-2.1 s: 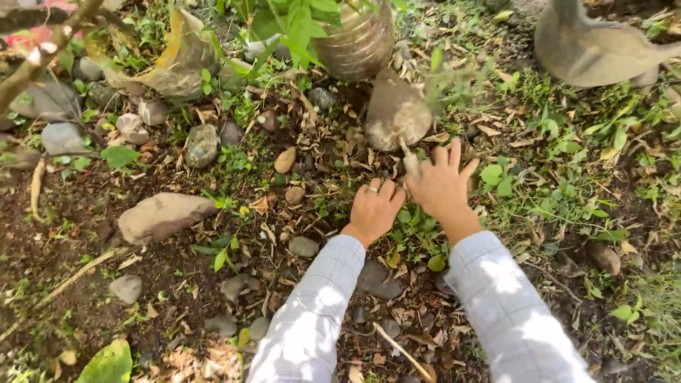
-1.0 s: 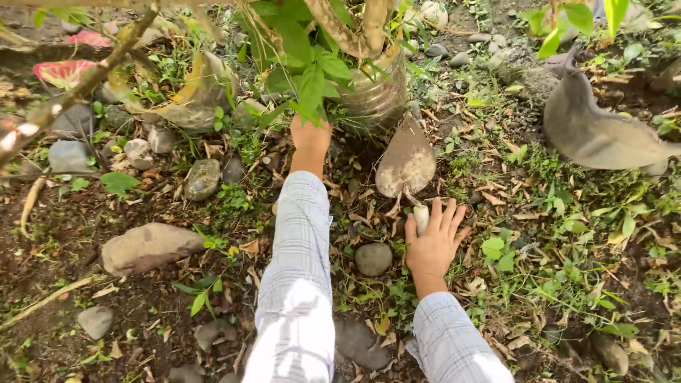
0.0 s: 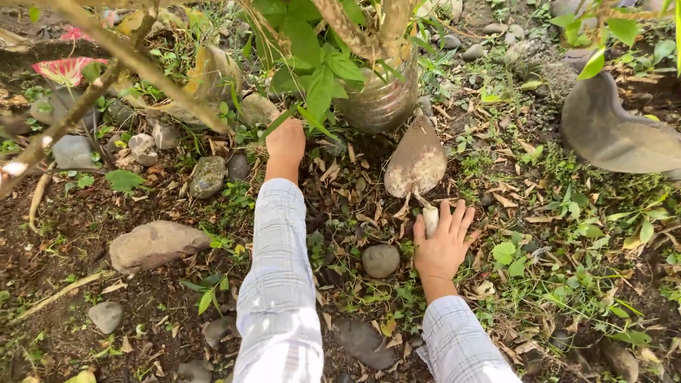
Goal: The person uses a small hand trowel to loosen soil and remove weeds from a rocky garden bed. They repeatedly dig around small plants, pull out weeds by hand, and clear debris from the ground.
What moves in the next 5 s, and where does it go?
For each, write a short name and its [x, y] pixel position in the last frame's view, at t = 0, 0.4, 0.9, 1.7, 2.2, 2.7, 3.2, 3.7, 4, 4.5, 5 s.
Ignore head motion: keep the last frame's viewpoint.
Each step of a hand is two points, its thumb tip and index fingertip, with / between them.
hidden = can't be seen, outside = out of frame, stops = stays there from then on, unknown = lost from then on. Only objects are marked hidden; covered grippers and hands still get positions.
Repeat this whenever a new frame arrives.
hand trowel with white handle: [416, 170] [414, 168] [417, 170] [415, 171] [421, 169] [630, 283] [622, 257] [618, 252] stops
bunch of green weeds: [316, 167] [308, 186] [327, 198] [363, 222] [410, 260] [398, 248] [489, 196] [490, 169] [435, 154] [477, 186] [440, 136]
left hand: [293, 130]/[293, 129] [287, 193]/[288, 174] [256, 133]/[254, 136] [358, 239]/[361, 216] [401, 242]/[397, 229] [388, 254]/[387, 225] [478, 202]/[478, 178] [477, 171]/[478, 162] [449, 178]/[419, 157] [482, 209]/[465, 168] [445, 154]/[434, 144]
right hand: [420, 217]/[445, 201] [418, 216]/[444, 202] [420, 216]/[445, 203] [419, 217]/[444, 203] [429, 221]/[444, 215] [566, 297]/[605, 308] [548, 281]/[586, 283] stops

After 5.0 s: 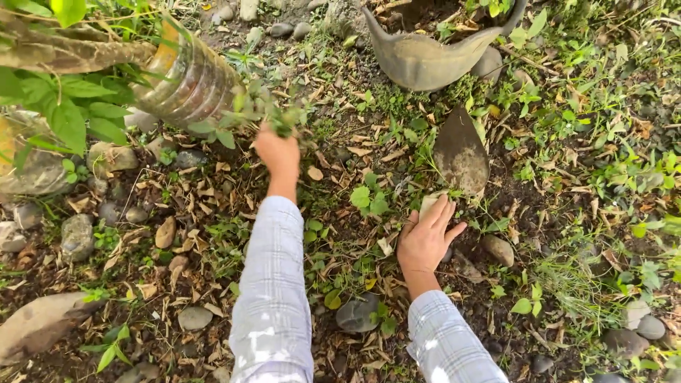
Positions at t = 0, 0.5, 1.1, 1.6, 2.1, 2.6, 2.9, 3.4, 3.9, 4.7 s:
bunch of green weeds: [283, 117] [283, 116] [368, 103] [409, 113] [414, 149] [374, 130] [346, 105] [410, 137] [425, 151] [363, 181]
left hand: [301, 132]/[288, 127] [297, 124]/[285, 118] [351, 115]/[354, 98] [391, 107]/[394, 106] [408, 159]/[407, 139] [381, 144]/[374, 133] [349, 124]/[339, 110] [396, 149]/[398, 135] [416, 153]/[416, 148] [359, 191]/[361, 187]

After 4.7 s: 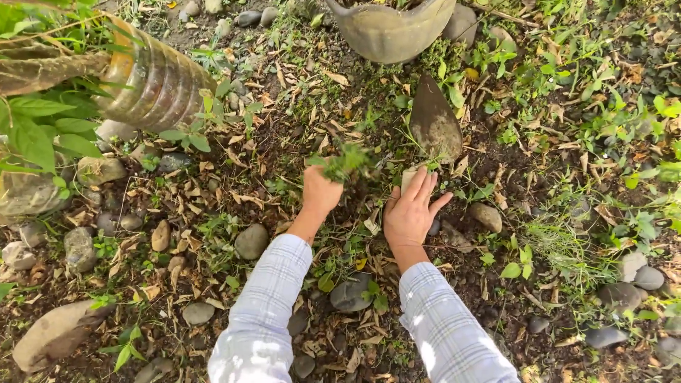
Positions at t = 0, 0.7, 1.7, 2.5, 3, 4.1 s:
hand trowel with white handle: [434, 130] [433, 133] [474, 160] [495, 163] stops
bunch of green weeds: [346, 165] [359, 111] [350, 202] [431, 167] [428, 160] [332, 155]
left hand: [343, 174]/[344, 171] [361, 129]/[353, 122] [349, 223]/[338, 199] [425, 195]/[415, 155] [425, 177]/[423, 165] [349, 182]/[329, 167]
right hand: [398, 188]/[425, 169] [398, 188]/[424, 170] [468, 223]/[485, 206] [469, 233]/[496, 220] stops

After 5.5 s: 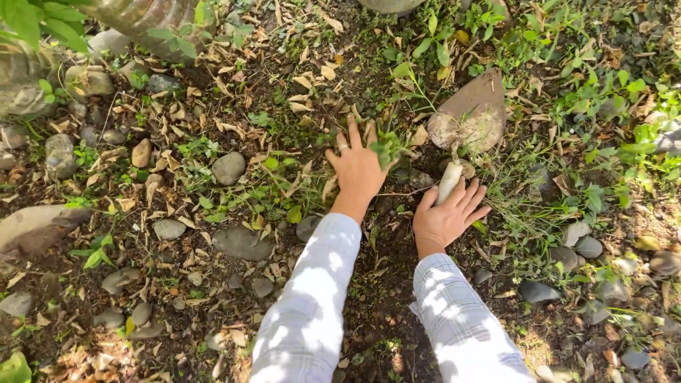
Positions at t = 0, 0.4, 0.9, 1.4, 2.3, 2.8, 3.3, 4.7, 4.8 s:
bunch of green weeds: [387, 147] [385, 141] [406, 202] [369, 163] [351, 172] [383, 203] [320, 157] [369, 165] [417, 190]
left hand: [387, 165]/[370, 136] [373, 142]/[365, 148] [389, 194]/[380, 199] [350, 173]/[347, 173] [335, 185]/[331, 162] [354, 202]/[355, 195] [310, 177]/[306, 187] [363, 183]/[352, 172] [402, 210]/[390, 192]

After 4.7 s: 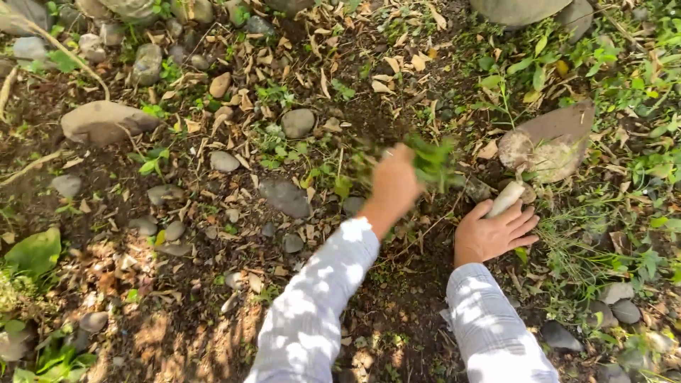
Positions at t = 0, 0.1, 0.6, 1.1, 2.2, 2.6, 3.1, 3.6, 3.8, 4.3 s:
bunch of green weeds: [431, 162] [473, 200] [369, 155] [357, 160] [302, 153] [332, 193] [301, 75] [324, 90] [389, 137] [367, 98]
left hand: [418, 178]/[411, 164] [451, 215]/[444, 194] [363, 180]/[353, 129] [344, 176]/[332, 178] [285, 168]/[287, 173] [305, 209]/[304, 209] [306, 99]/[291, 108] [311, 116]/[301, 115] [361, 144]/[358, 138] [354, 125]/[346, 110]

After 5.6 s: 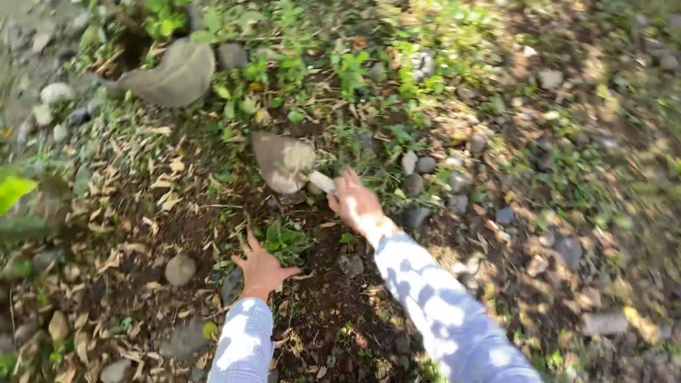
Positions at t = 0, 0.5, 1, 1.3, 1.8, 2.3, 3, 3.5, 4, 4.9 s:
hand trowel with white handle: [291, 166] [383, 220] [361, 205] [410, 223] [435, 197] [472, 238] [419, 243] [435, 236] [407, 212] [409, 215]
bunch of green weeds: [285, 240] [282, 243] [288, 243] [285, 244] [286, 247] [282, 251] [409, 206] [295, 179] [341, 217] [357, 216]
left hand: [302, 270]/[275, 277] [298, 265]/[276, 280] [300, 264]/[276, 281] [300, 264]/[276, 278] [297, 268]/[272, 284] [289, 270]/[270, 253] [401, 229]/[394, 226] [302, 200]/[294, 190] [341, 232]/[332, 203] [343, 229]/[334, 211]
right hand: [335, 193]/[339, 186] [425, 232]/[420, 223] [376, 228]/[377, 222] [452, 245]/[447, 236] [465, 212]/[466, 190] [518, 255]/[512, 247] [443, 273]/[440, 267] [486, 259]/[479, 262] [434, 218]/[433, 216] [430, 222]/[428, 219]

